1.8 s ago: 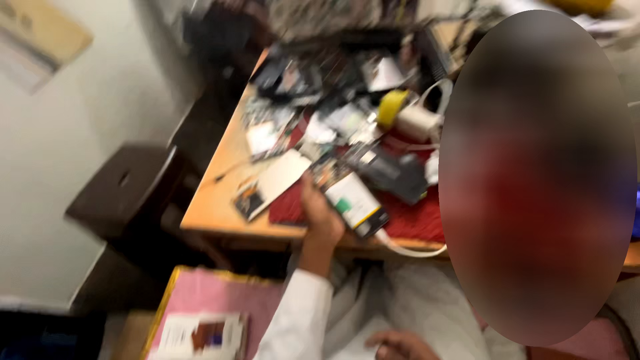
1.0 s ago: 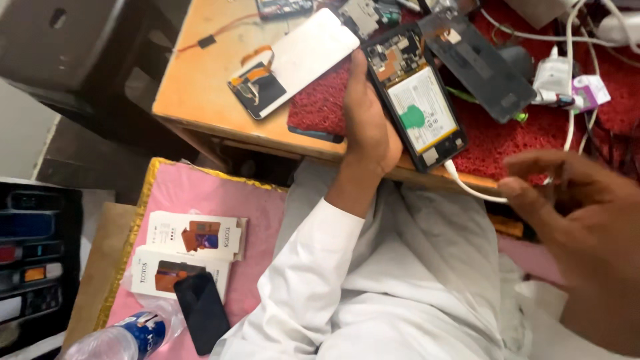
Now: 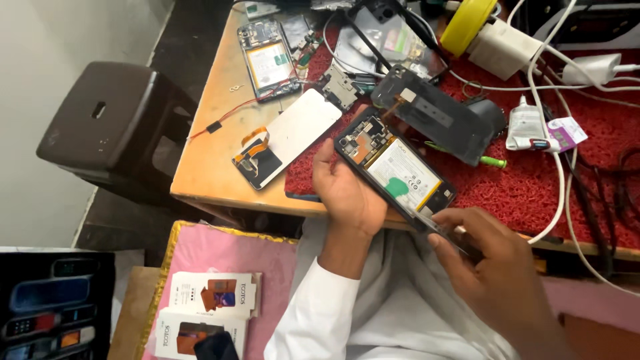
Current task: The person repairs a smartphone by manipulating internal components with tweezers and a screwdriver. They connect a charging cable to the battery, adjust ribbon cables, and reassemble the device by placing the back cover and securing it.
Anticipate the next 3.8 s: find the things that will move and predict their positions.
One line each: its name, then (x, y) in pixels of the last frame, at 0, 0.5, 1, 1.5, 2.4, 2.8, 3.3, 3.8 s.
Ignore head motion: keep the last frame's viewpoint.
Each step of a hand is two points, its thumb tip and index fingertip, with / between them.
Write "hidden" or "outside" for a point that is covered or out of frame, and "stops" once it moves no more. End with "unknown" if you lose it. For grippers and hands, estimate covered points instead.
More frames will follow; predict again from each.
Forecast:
black smartphone: (394, 170) (396, 176) (398, 171) (391, 166) (394, 170) (394, 164) (394, 164) (385, 155)
black phone back cover: (433, 115) (433, 115) (433, 115) (423, 110) (411, 136) (396, 168) (399, 173) (391, 165)
metal tweezers: (440, 230) (463, 223) (452, 177) (465, 96) (459, 135) (424, 230) (424, 166) (422, 188)
white charging cable: (555, 218) (557, 198) (551, 154) (471, 186) (484, 209) (548, 183) (542, 175) (533, 172)
left hand: (327, 141)/(365, 111) (321, 152)/(356, 119) (334, 149)/(368, 112) (327, 144)/(364, 109) (326, 143)/(366, 112) (330, 135)/(367, 104) (356, 148)/(377, 109) (331, 137)/(371, 108)
right hand: (432, 240)/(439, 219) (436, 239)/(460, 211) (457, 191)/(458, 169) (438, 136)/(437, 85) (444, 156)/(443, 118) (418, 235)/(407, 191) (405, 185)/(415, 138) (401, 207)/(416, 131)

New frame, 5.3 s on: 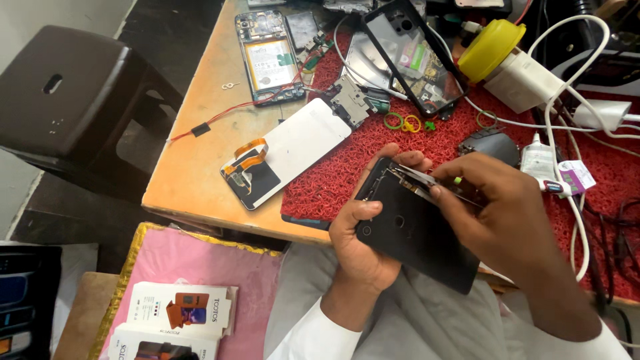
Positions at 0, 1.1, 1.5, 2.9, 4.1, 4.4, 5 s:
black smartphone: (418, 220) (427, 221) stops
metal tweezers: (428, 181) (433, 182) (431, 181) (424, 166) (436, 159) (469, 163) (456, 175)
white charging cable: (586, 255) (592, 270) (595, 270) (596, 259) (598, 234) (521, 288) (525, 293)
right hand: (438, 192)/(439, 176) (433, 187)/(436, 175) (429, 187)/(433, 175) (430, 173)/(427, 160) (445, 170)/(446, 155) (467, 171)/(462, 159) (450, 172)/(455, 153)

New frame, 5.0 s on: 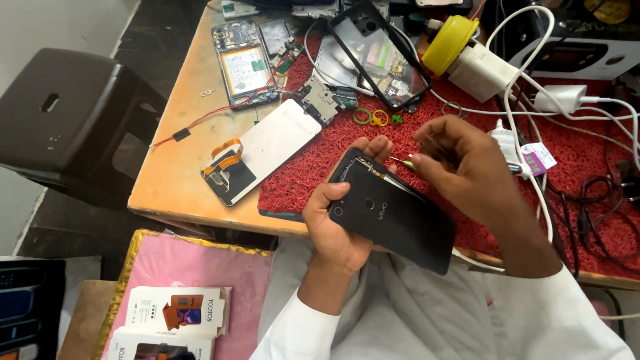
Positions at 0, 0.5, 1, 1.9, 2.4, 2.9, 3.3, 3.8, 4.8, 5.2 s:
metal tweezers: (418, 161) (407, 170) (397, 169) (401, 170) (397, 168) (404, 168) (400, 168) (400, 167) (399, 165) (413, 176)
white charging cable: (480, 264) (547, 245) (543, 245) (544, 243) (543, 244) (545, 244) (543, 246) (541, 247) (545, 245) (544, 230)
right hand: (413, 159)/(416, 141) (393, 175)/(395, 165) (389, 171)/(385, 159) (392, 178)/(394, 166) (389, 170)/(388, 156) (395, 171)/(394, 157) (391, 173)/(389, 159) (391, 171)/(389, 154) (390, 172)/(392, 157) (408, 185)/(410, 169)

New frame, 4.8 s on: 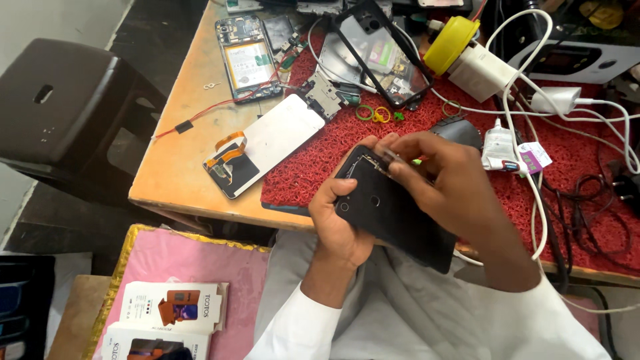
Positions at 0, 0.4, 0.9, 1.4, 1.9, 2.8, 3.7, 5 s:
metal tweezers: (402, 161) (415, 173) (411, 175) (411, 174) (408, 172) (406, 173) (406, 161) (400, 164)
white charging cable: (544, 238) (543, 223) (544, 237) (545, 238) (543, 240) (541, 237) stops
right hand: (393, 168)/(395, 153) (410, 181)/(412, 165) (407, 183)/(408, 169) (407, 181)/(406, 169) (406, 180)/(405, 166) (405, 179)/(403, 169) (403, 171)/(399, 147) (400, 172)/(397, 158)

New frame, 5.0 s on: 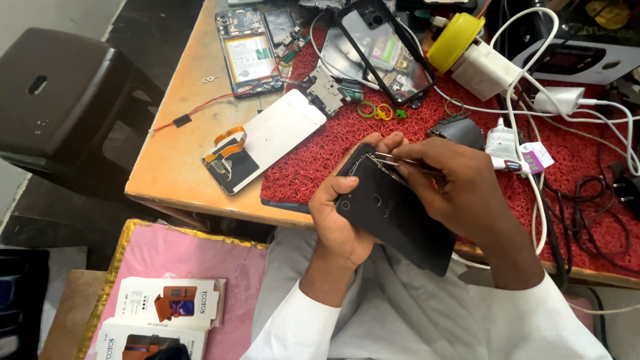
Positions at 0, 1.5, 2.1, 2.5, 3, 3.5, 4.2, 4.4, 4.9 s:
metal tweezers: (403, 162) (411, 165) (411, 160) (404, 159) (403, 159) (401, 159) (419, 157) (408, 153) (387, 137)
right hand: (403, 170)/(400, 156) (404, 168)/(403, 157) (405, 167)/(403, 146) (408, 168)/(403, 152) (407, 168)/(402, 153) (412, 165)/(403, 156) (403, 164)/(409, 151) (388, 161)/(390, 146) (381, 155)/(392, 144)

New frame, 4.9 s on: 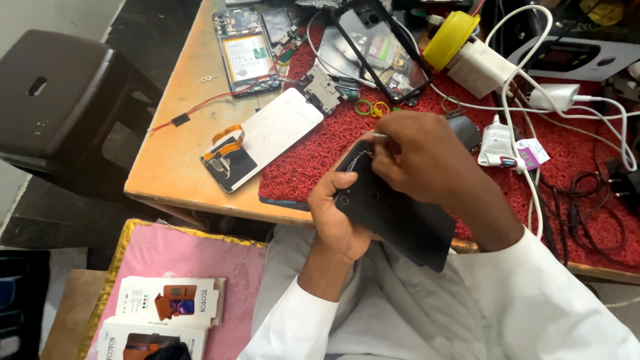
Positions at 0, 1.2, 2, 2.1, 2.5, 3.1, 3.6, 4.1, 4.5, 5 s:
black smartphone: (394, 204) (398, 214) (464, 216) (471, 215) (480, 221) (458, 213) (422, 191) (476, 139) (528, 142) (558, 147)
metal tweezers: (380, 136) (444, 152) stops
white charging cable: (540, 225) (569, 275) (477, 321) (478, 321) (484, 330) (473, 324) (450, 300) (468, 275) (483, 279) (495, 277)
left hand: (346, 175)/(374, 137) (319, 163)/(369, 142) (451, 168)/(450, 124) (463, 166)/(465, 124) (480, 172)/(480, 131) (405, 157)/(426, 180) (364, 141)/(382, 163) (393, 204)/(403, 194) (482, 235)/(477, 246) (494, 242)/(494, 252)
right hand: (376, 155)/(387, 144) (395, 258)/(417, 200) (526, 219)/(444, 214) (531, 217)/(456, 205) (540, 220)/(472, 201) (515, 204)/(433, 199) (471, 176)/(397, 176) (531, 131)/(454, 110) (589, 140)/(511, 110) (626, 153)/(529, 130)

